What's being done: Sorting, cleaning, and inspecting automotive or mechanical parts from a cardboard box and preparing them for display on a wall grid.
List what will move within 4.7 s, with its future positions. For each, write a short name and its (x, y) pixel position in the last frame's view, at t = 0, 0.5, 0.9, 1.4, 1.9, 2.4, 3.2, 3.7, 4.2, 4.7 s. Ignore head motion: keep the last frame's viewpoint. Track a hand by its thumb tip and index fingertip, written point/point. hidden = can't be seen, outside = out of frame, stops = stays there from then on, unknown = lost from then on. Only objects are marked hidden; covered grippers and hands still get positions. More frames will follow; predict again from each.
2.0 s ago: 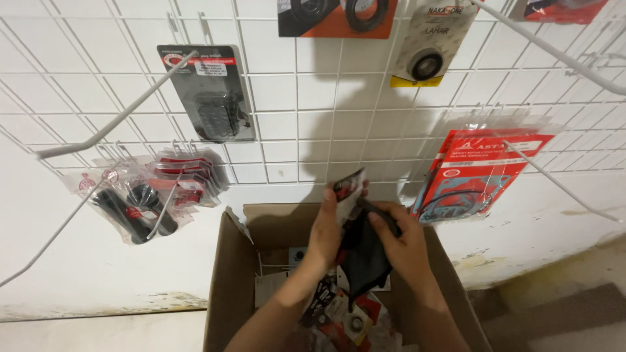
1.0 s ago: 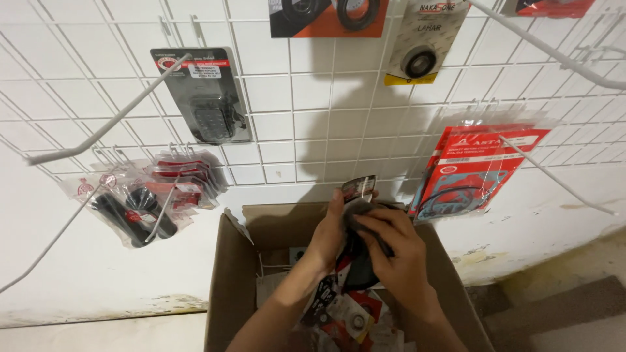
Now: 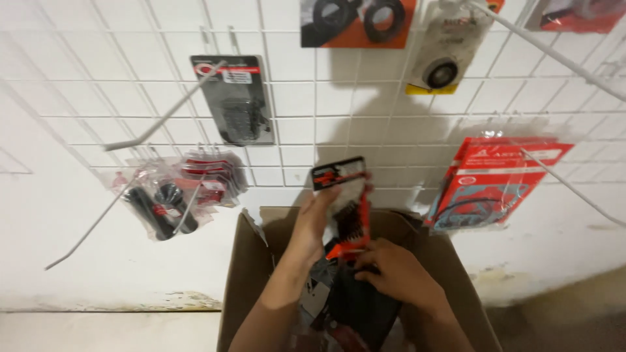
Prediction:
black and orange blister pack of clutch springs: (347, 210) (341, 215) (310, 213) (225, 204) (169, 179) (175, 175) (201, 152) (215, 114) (223, 106) (235, 115)
dark grey and yellow cleaning cloth: (362, 301) (321, 315) stops
left hand: (331, 193)/(342, 187) (332, 206)/(343, 192) (279, 201)/(279, 191) (160, 179)/(159, 166) (64, 138)/(81, 120) (81, 128)/(86, 127) (139, 115)/(138, 109) (174, 81)/(164, 71) (189, 73)/(180, 62) (186, 114)/(155, 80)
right hand: (362, 279)/(361, 273) (383, 209)/(377, 194) (337, 189)/(335, 187) (239, 178)/(240, 137) (180, 146)/(158, 93) (177, 139)/(161, 94) (204, 118)/(193, 84) (232, 83)/(221, 52) (241, 79)/(232, 49) (281, 126)/(272, 95)

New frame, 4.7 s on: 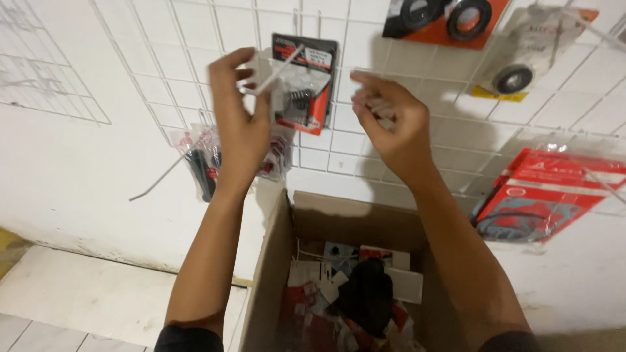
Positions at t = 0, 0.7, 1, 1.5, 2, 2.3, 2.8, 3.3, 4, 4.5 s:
dark grey and yellow cleaning cloth: (365, 295) (380, 315) (387, 301) (400, 291) (427, 246) (456, 217) (483, 217) (459, 206) (452, 215) (425, 226)
black and orange blister card of oil seals: hidden (352, 310) (352, 310) (357, 302) (386, 258) (426, 206) (409, 201) (419, 224) (410, 226) (396, 240)
left hand: (270, 88)/(254, 52) (385, 270)/(386, 265) (344, 287)/(344, 277) (360, 294)/(358, 288) (405, 220)/(397, 216) (370, 186)/(420, 138) (386, 188)/(412, 159) (401, 210)/(427, 200) (381, 189)/(426, 189) (380, 219)/(404, 218)
right hand: (354, 113)/(353, 81) (354, 339)/(365, 299) (375, 289)/(367, 274) (377, 286)/(385, 272) (415, 251)/(407, 226) (431, 203)/(452, 180) (492, 204)/(522, 193) (432, 201)/(454, 172) (445, 211)/(450, 185) (414, 226)/(406, 199)

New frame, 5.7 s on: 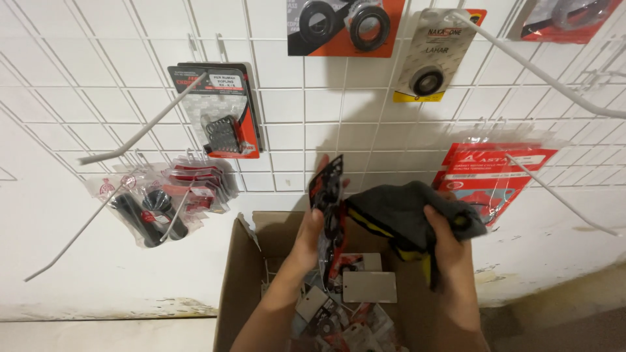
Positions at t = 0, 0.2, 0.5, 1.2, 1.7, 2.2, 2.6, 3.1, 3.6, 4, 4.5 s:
dark grey and yellow cleaning cloth: (411, 217) (416, 237) (377, 269) (362, 216) (345, 214) (334, 230) (326, 238) (352, 229) (353, 229) (372, 235) (364, 242)
black and orange blister card of oil seals: (331, 217) (330, 213) (347, 238) (343, 224) (331, 218) (331, 213) (325, 209) (323, 214) (322, 214) (310, 210) (312, 209)
left hand: (321, 214)/(327, 161) (323, 220)/(327, 160) (344, 214)/(372, 200) (318, 209)/(331, 227) (318, 208)/(338, 168) (301, 200)/(309, 196) (301, 195)/(328, 159) (305, 197)/(328, 161) (302, 200)/(323, 159) (290, 197)/(316, 152) (284, 205)/(305, 152)
right hand: (430, 213)/(433, 196) (411, 236)/(414, 214) (390, 250)/(393, 220) (359, 223)/(370, 184) (347, 243)/(335, 205) (334, 257)/(315, 226) (330, 262)/(304, 240) (353, 245)/(336, 216) (358, 252)/(334, 223) (373, 248)/(363, 223) (364, 258)/(344, 234)

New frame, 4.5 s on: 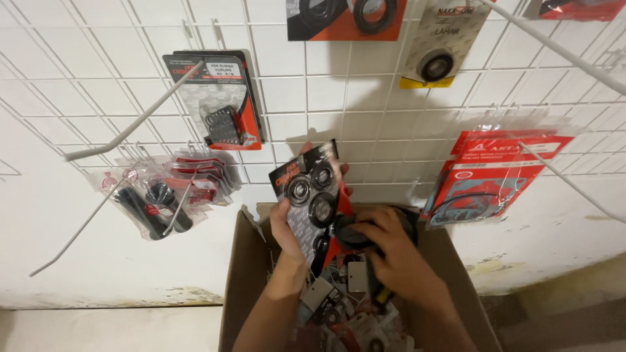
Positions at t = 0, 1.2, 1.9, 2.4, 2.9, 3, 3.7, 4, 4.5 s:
dark grey and yellow cleaning cloth: (370, 238) (379, 230) (391, 235) (394, 208) (402, 200) (398, 202) (380, 233) (378, 215) (388, 228)
black and orange blister card of oil seals: (316, 205) (353, 223) (351, 223) (370, 228) (365, 238) (364, 239) (346, 205) (354, 212) (349, 209)
left hand: (287, 201)/(309, 146) (344, 218)/(366, 205) (335, 213)/(362, 195) (365, 247)/(391, 186) (367, 233)/(389, 183) (363, 219)/(383, 184) (310, 178)/(330, 154) (317, 184)/(333, 177) (310, 180)/(321, 167)
right hand: (369, 255)/(348, 230) (378, 231)/(374, 202) (398, 235)/(400, 205) (393, 226)/(408, 186) (399, 226)/(399, 185) (393, 230)/(391, 189) (381, 240)/(365, 212) (384, 238)/(370, 202) (391, 244)/(372, 206)

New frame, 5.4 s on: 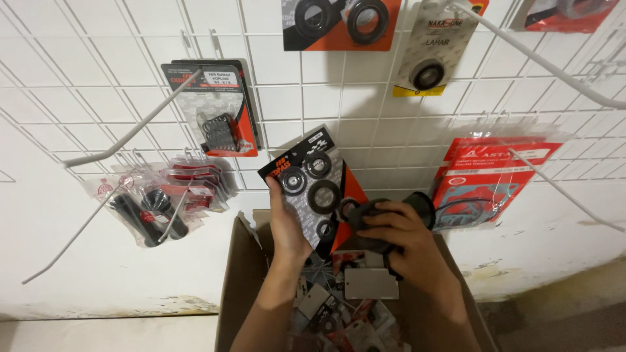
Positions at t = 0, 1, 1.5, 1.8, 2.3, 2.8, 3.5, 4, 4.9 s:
dark grey and yellow cleaning cloth: (383, 223) (357, 249) (372, 239) (371, 243) (391, 219) (412, 213) (392, 219) (403, 217) (406, 216)
black and orange blister card of oil seals: (320, 196) (342, 201) (371, 214) (366, 218) (369, 228) (372, 233) (369, 236) (362, 232) (369, 234)
left hand: (269, 181)/(306, 165) (305, 188)/(338, 180) (339, 207)/(373, 204) (317, 196)/(364, 203) (340, 197)/(349, 197) (342, 201)/(354, 202) (337, 199)/(356, 197) (329, 195)/(348, 187) (335, 202)/(346, 205)
right hand: (396, 256)/(361, 234) (365, 274)/(336, 247) (371, 259)/(352, 229) (383, 272)/(352, 247) (392, 243)/(372, 207) (407, 223)/(401, 192) (387, 238)/(377, 201) (397, 228)/(389, 195) (401, 227)/(394, 196)

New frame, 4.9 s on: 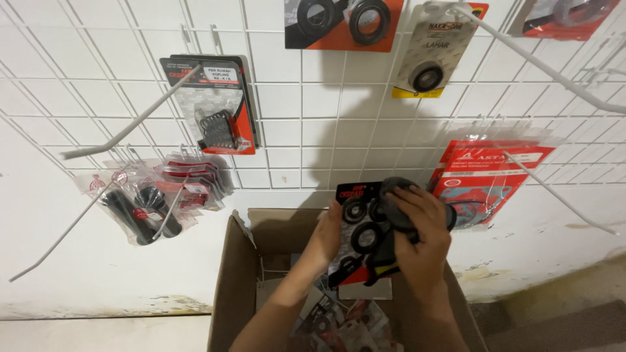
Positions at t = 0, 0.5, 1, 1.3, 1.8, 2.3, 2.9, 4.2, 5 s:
dark grey and yellow cleaning cloth: (401, 217) (398, 218) (383, 222) (407, 223) (386, 227) (376, 233) (371, 241) (366, 247) (352, 259)
black and orange blister card of oil seals: (364, 235) (365, 237) (366, 243) (359, 232) (337, 217) (327, 208) (313, 197) (337, 205) (331, 203)
left hand: (330, 203)/(341, 206) (341, 207)/(355, 215) (354, 213)/(363, 228) (334, 206)/(343, 198) (323, 175)/(326, 181) (294, 181)/(310, 176) (268, 186)/(297, 170) (302, 192)/(337, 175) (287, 187)/(322, 177)
right hand: (395, 228)/(389, 197) (390, 232)/(383, 200) (379, 243)/(367, 208) (400, 213)/(395, 197) (375, 222)/(365, 216) (367, 247)/(355, 225) (355, 265)/(345, 239) (357, 264)/(351, 235) (353, 286)/(327, 260)

